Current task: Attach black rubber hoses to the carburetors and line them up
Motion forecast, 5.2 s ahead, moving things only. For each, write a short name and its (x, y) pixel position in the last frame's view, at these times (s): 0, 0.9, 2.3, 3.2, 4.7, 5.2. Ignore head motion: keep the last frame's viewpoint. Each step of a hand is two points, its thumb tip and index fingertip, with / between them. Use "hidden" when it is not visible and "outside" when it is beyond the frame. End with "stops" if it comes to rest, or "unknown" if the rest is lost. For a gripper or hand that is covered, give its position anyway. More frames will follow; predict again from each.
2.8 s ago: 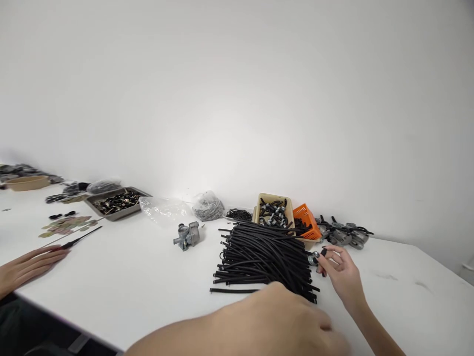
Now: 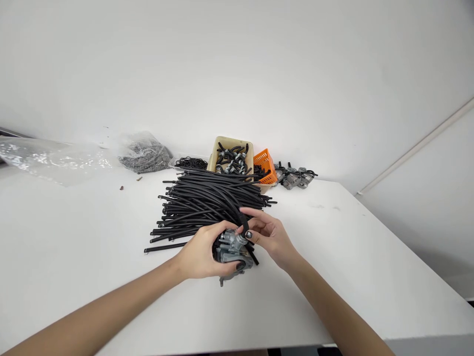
metal cap with black rubber elbow: (244, 225) (248, 224) (251, 232) (243, 232) stops
right hand: (246, 233)/(241, 211) (242, 232)/(243, 206) (266, 219)/(265, 227) (243, 243)/(232, 226) (261, 248)/(252, 232) (260, 247)/(250, 233)

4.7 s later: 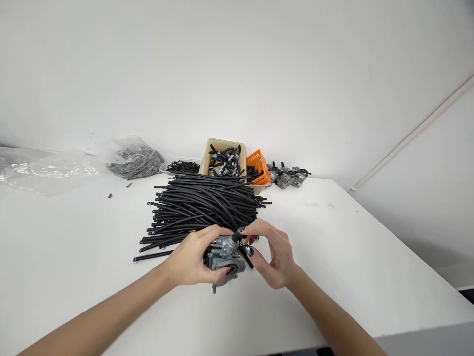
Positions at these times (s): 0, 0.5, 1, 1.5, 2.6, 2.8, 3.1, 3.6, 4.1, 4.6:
right hand: (253, 251)/(243, 236) (252, 251)/(240, 237) (249, 246)/(237, 231) (248, 244)/(239, 230) (247, 240)/(237, 227) (246, 241)/(237, 226) (246, 240)/(238, 227) (248, 235)/(239, 225) (247, 231)/(240, 224) (240, 236)/(234, 219)

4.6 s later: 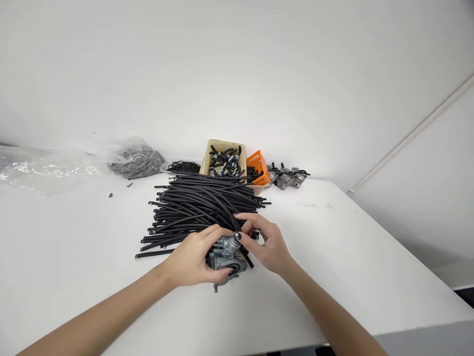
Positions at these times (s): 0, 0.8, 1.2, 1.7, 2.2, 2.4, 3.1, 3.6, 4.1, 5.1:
left hand: (223, 268)/(233, 237) (223, 271)/(234, 237) (225, 267)/(229, 242) (225, 265)/(229, 242) (224, 260)/(228, 240) (224, 264)/(228, 241) (224, 266)/(229, 242) (225, 265)/(229, 242) (224, 263)/(226, 244) (224, 260)/(228, 240)
right hand: (240, 235)/(235, 218) (255, 230)/(256, 234) (235, 246)/(228, 226) (233, 245)/(227, 225) (233, 240)/(230, 232) (235, 237)/(230, 236) stops

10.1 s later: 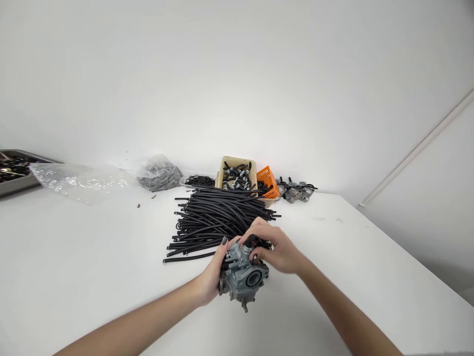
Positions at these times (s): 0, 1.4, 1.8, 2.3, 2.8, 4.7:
gray metal carburetor: (244, 278) (197, 155) (205, 161) (205, 162) (209, 162) (211, 163)
metal cap with black rubber elbow: (250, 243) (158, 113) (178, 116) (180, 117) (190, 115) (200, 117)
long black rubber hose: hidden (324, 144) (303, 156) (305, 161) (318, 193) (303, 216)
left hand: (229, 236)/(249, 244) (162, 138)/(193, 131) (176, 142)/(198, 141) (179, 143)/(199, 142) (185, 141)/(199, 144) (194, 140)/(204, 148)
right hand: (250, 246)/(241, 243) (301, 143)/(295, 143) (284, 150)/(275, 155) (288, 150)/(280, 157) (245, 164)/(247, 173) (239, 177)/(245, 189)

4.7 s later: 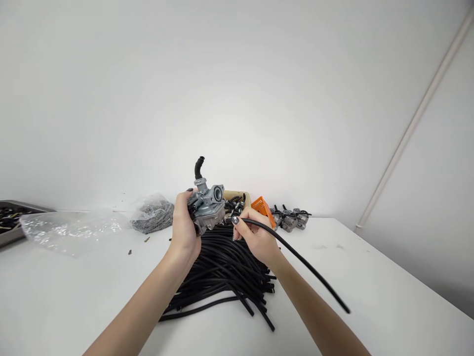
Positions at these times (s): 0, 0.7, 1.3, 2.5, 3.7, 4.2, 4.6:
gray metal carburetor: (208, 208) (208, 208) (214, 209) (225, 219) (228, 224) stops
metal cap with black rubber elbow: (199, 170) (216, 173) (214, 171) (226, 181) (231, 182) stops
long black rubber hose: (296, 253) (267, 276) (264, 201) (244, 209) (236, 203) (228, 201) (224, 200)
left hand: (194, 190)/(202, 194) (199, 191)/(207, 189) (202, 187)/(210, 188) (214, 194)/(219, 201) (210, 195)/(228, 209) (216, 197)/(233, 210) (216, 198)/(232, 211)
right hand: (234, 218)/(241, 229) (228, 222)/(229, 241) (242, 210)/(241, 216) (243, 209)/(251, 204) (247, 214)/(236, 195) (249, 215)/(240, 191) (250, 215)/(241, 192)

